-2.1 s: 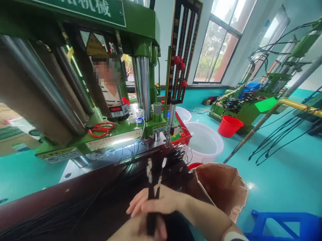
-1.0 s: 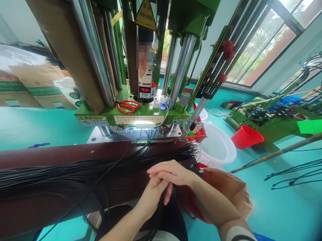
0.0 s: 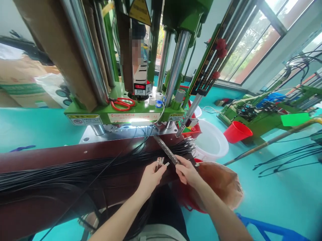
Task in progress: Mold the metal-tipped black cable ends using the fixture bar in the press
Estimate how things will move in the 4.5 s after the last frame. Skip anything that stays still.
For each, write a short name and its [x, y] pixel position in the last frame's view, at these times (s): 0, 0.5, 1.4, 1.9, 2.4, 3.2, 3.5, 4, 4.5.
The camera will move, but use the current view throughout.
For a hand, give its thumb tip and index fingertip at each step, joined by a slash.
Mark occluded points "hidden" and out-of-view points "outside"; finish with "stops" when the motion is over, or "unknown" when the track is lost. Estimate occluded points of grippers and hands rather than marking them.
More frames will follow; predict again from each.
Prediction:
small bunch of metal-tipped black cables: [156, 174] [165, 169] [165, 172] [164, 173] [164, 176] [162, 180] [161, 181] [157, 179] [158, 177]
metal fixture bar: [167, 151] [169, 145] [168, 146] [166, 146] [167, 147] [165, 148] [163, 149] [163, 149] [163, 152]
left hand: [167, 165]/[162, 169] [174, 165]/[173, 170] [173, 164]/[173, 164] [171, 160]/[171, 165] [169, 160]/[167, 165] unknown

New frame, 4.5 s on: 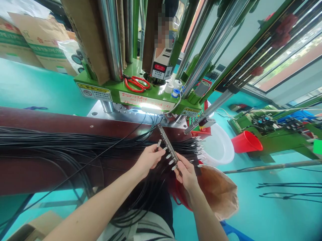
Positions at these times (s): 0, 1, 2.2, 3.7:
left hand: [167, 150]/[160, 153] [160, 145]/[156, 150] [157, 142]/[157, 148] [161, 141]/[159, 148]

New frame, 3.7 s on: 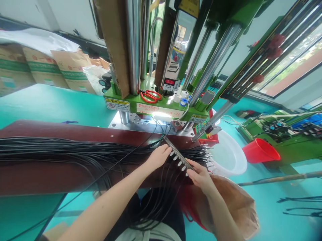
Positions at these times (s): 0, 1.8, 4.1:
small bunch of metal-tipped black cables: [166, 177] [170, 146] [170, 146]
metal fixture bar: [178, 154] [173, 137] [173, 137]
small bunch of black cables with molded ends: [161, 132] [158, 134] [168, 134]
left hand: [171, 148]/[169, 154] [157, 142]/[156, 133] [170, 122]/[174, 124]

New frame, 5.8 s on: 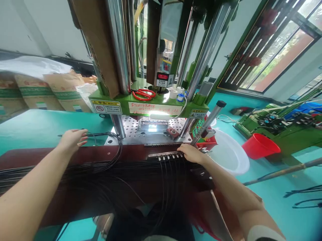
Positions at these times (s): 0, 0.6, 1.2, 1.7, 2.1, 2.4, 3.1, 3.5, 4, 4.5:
small bunch of metal-tipped black cables: [170, 175] [179, 166] [163, 142] [151, 132] [151, 135] [152, 137] [154, 139] [153, 138] [152, 141] [151, 138]
metal fixture bar: [165, 155] [167, 139] hidden hidden hidden hidden hidden hidden hidden hidden
right hand: [186, 153]/[177, 152] [184, 139]/[179, 137] unknown

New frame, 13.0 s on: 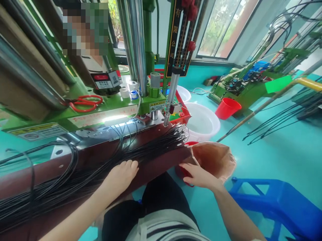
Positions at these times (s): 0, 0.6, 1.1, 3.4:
large bundle of metal-tipped black cables: [96, 179] [98, 171] [111, 167] [36, 198]
left hand: [137, 166]/[134, 170] [119, 162]/[121, 160] [158, 145]/[159, 140] [185, 127]/[183, 130]
right hand: [187, 179]/[179, 166] [154, 149]/[145, 135] [168, 130]/[162, 125] unknown

